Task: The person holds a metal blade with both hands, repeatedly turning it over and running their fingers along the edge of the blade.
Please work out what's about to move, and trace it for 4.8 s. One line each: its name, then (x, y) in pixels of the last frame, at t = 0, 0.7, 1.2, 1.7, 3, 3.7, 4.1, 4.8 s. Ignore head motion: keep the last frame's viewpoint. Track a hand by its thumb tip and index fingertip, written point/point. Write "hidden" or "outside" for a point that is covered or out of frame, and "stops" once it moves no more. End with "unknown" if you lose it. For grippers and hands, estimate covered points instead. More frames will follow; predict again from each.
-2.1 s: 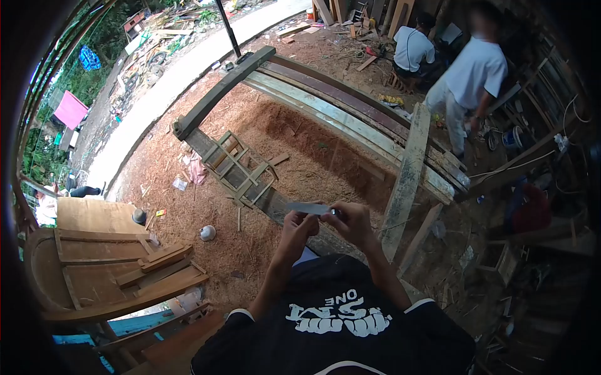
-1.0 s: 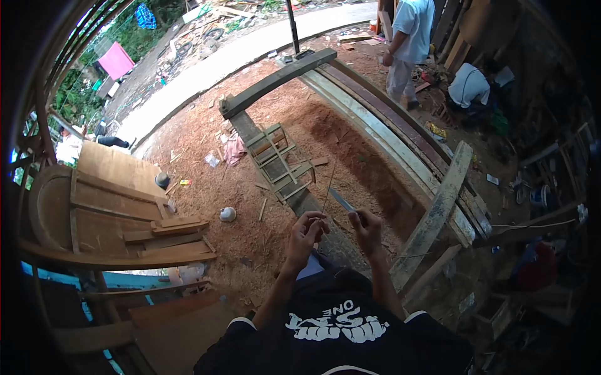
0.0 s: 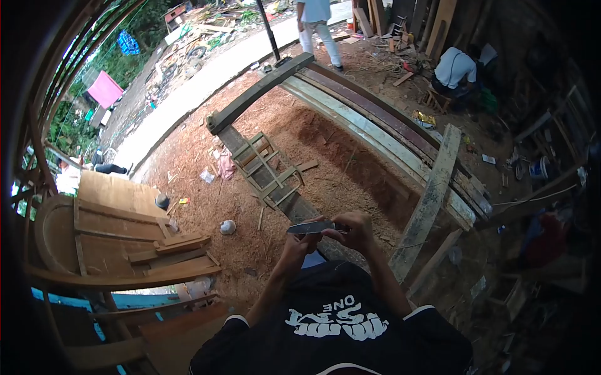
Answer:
metal knife with dark handle: (316, 227) (311, 207) (288, 240) (340, 187) (302, 232) (309, 215) (297, 234) (295, 232)
long thin bamboo strip: (344, 174) (308, 160) (304, 180) (309, 196) (326, 179) (297, 185) (315, 180) (311, 175)
left hand: (318, 229)/(323, 219) (289, 225)/(295, 214) (287, 241)/(294, 229) (288, 248)/(294, 240) (301, 235)/(306, 223) (289, 227)/(292, 218) (295, 235)/(300, 225) (292, 233)/(298, 223)
right hand: (323, 234)/(336, 226) (317, 216)/(325, 217) (295, 246)/(302, 234) (346, 198)/(353, 200) (312, 238)/(317, 229) (317, 228)/(322, 223) (310, 239)/(310, 230) (308, 240)/(305, 230)

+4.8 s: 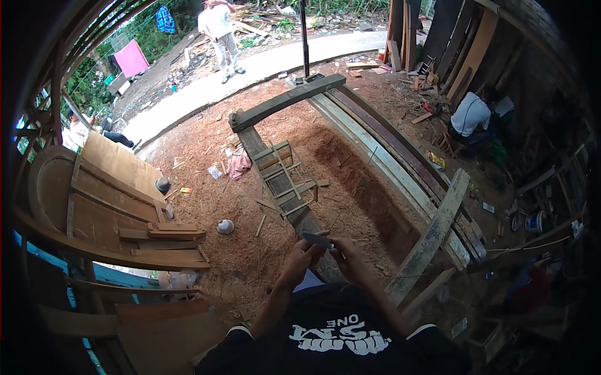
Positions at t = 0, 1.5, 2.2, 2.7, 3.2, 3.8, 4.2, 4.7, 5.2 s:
metal knife with dark handle: (321, 242) (321, 228) (317, 232) (317, 239) (310, 245) (359, 200) (312, 241) (319, 236) (324, 220)
long thin bamboo strip: (348, 190) (338, 192) (343, 191) (349, 206) (346, 198) (338, 197) (336, 194) (337, 198) (316, 196)
left hand: (320, 242)/(326, 234) (309, 248)/(316, 238) (314, 250)/(321, 240) (318, 243)/(323, 234) (315, 246)/(318, 235) (307, 250)/(313, 240) (313, 240)/(318, 230) (314, 244)/(318, 235) (302, 237)/(308, 230)
right hand: (332, 252)/(331, 241) (336, 232)/(338, 224) (334, 236)/(326, 225) (333, 247)/(330, 232) (323, 253)/(328, 241) (358, 216)/(367, 208) (326, 248)/(332, 237) (332, 242)/(339, 232) (334, 231)/(338, 227)

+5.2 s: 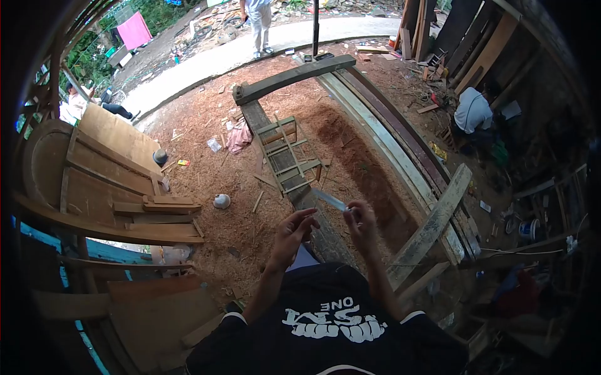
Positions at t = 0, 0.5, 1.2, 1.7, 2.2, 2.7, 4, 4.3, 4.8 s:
metal knife with dark handle: (333, 202) (308, 225) (311, 225) (321, 218) (336, 214) (364, 182) (321, 211) (337, 194) (355, 170)
long thin bamboo strip: (327, 175) (329, 186) (341, 180) (346, 180) (360, 166) (339, 181) (329, 190) stops
left hand: (309, 218)/(316, 210) (307, 229)/(312, 218) (313, 228)/(319, 216) (322, 222)/(326, 211) (327, 218)/(335, 207) (315, 221)/(324, 210) (303, 234)/(310, 224) (296, 236)/(302, 226) (302, 237)/(306, 226)
right hand: (343, 213)/(347, 210) (320, 231)/(325, 220) (324, 232)/(329, 225) (336, 224)/(342, 214) (346, 222)/(356, 212) (370, 192)/(378, 186) (336, 215)/(343, 207) (350, 204)/(358, 200) (345, 188)/(345, 191)

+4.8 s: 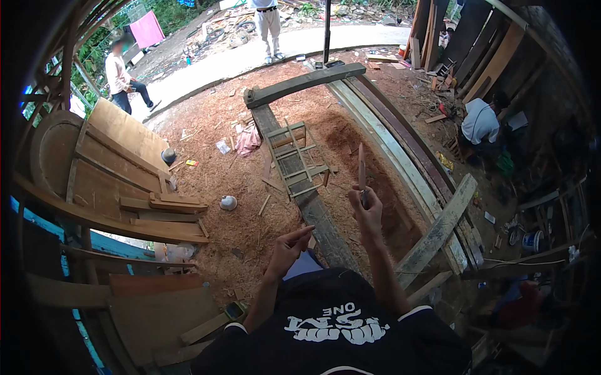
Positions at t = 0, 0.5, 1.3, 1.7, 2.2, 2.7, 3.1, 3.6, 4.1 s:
metal knife with dark handle: (362, 174) (358, 168) (331, 188) (363, 187) (321, 209) (312, 217) (318, 213) (310, 227) (325, 203)
long thin bamboo strip: (335, 194) (323, 197) (326, 195) (334, 192) (345, 188) (340, 192) (336, 196) (331, 201) (326, 191)
left hand: (309, 237)/(313, 227) (299, 239)/(303, 226) (302, 229)/(306, 219) (279, 229)/(281, 220) (323, 216)/(330, 208) (306, 226)/(311, 218) (310, 224)/(315, 216) (308, 230)/(313, 221) (301, 228)/(307, 217)
right hand: (352, 191)/(352, 194) (349, 182)/(342, 184) (321, 206)/(321, 214) (349, 195)/(358, 191) (333, 218)/(336, 211) (326, 223)/(327, 213) (331, 217)/(334, 209) (329, 227)/(331, 217) (331, 218)/(333, 209)

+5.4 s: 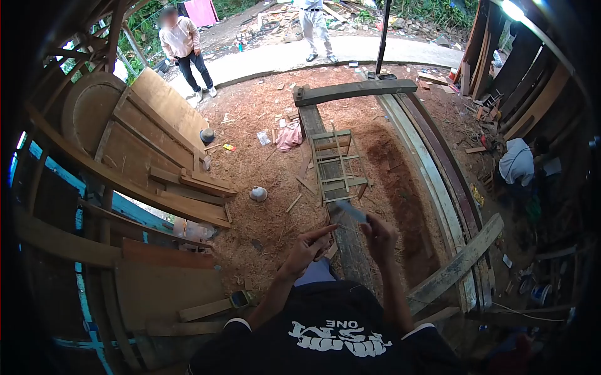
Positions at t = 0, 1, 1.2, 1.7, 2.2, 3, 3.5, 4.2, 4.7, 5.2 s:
metal knife with dark handle: (355, 214) (343, 227) (347, 223) (332, 240) (347, 232) (385, 222) (371, 236) (357, 235) (350, 237) (358, 235)
long thin bamboo strip: (359, 203) (363, 202) (362, 206) (364, 210) (365, 211) (365, 224) (355, 240) (370, 204) stops
left hand: (328, 239)/(334, 226) (330, 243)/(339, 232) (328, 246)/(338, 239) (331, 247)/(339, 235) (333, 246)/(341, 236) (333, 249)/(340, 240) (319, 252)/(329, 244) (337, 236)/(339, 227) (336, 230)/(339, 228) (331, 231)/(335, 230)
right hand: (359, 226)/(365, 218) (352, 237)/(357, 227) (355, 234)/(360, 225) (345, 247)/(347, 239) (355, 241)/(359, 234) (369, 232)/(377, 226) (361, 246)/(368, 243) (346, 249)/(349, 249) (341, 251)/(341, 248) (355, 235)/(350, 232)

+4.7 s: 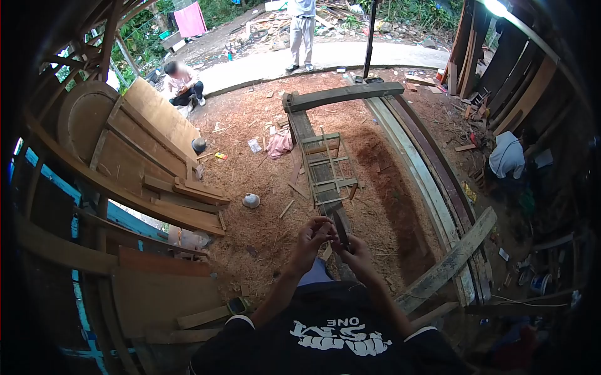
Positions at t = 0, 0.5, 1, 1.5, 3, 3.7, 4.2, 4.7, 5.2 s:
metal knife with dark handle: (342, 232) (349, 228) (360, 208) (348, 226) (357, 218) (337, 222) (330, 224) (323, 228) (319, 229)
long thin bamboo strip: (360, 197) (361, 196) (375, 191) (371, 190) (372, 207) (359, 194) (356, 187) (358, 175) (352, 187)
left hand: (327, 224)/(330, 223) (322, 226)/(327, 225) (334, 240)/(340, 238) (330, 238)/(336, 234) (334, 245)/(339, 244) (328, 241)/(332, 238) (322, 243)/(326, 238) (322, 243)/(328, 238) (325, 236)/(329, 233)
right hand: (333, 245)/(334, 243) (346, 229)/(342, 226) (351, 217)/(354, 219) (342, 228)/(343, 223) (358, 226)/(368, 222) (341, 232)/(349, 225) (334, 233)/(341, 224) (331, 236)/(331, 225) (328, 237)/(329, 225)

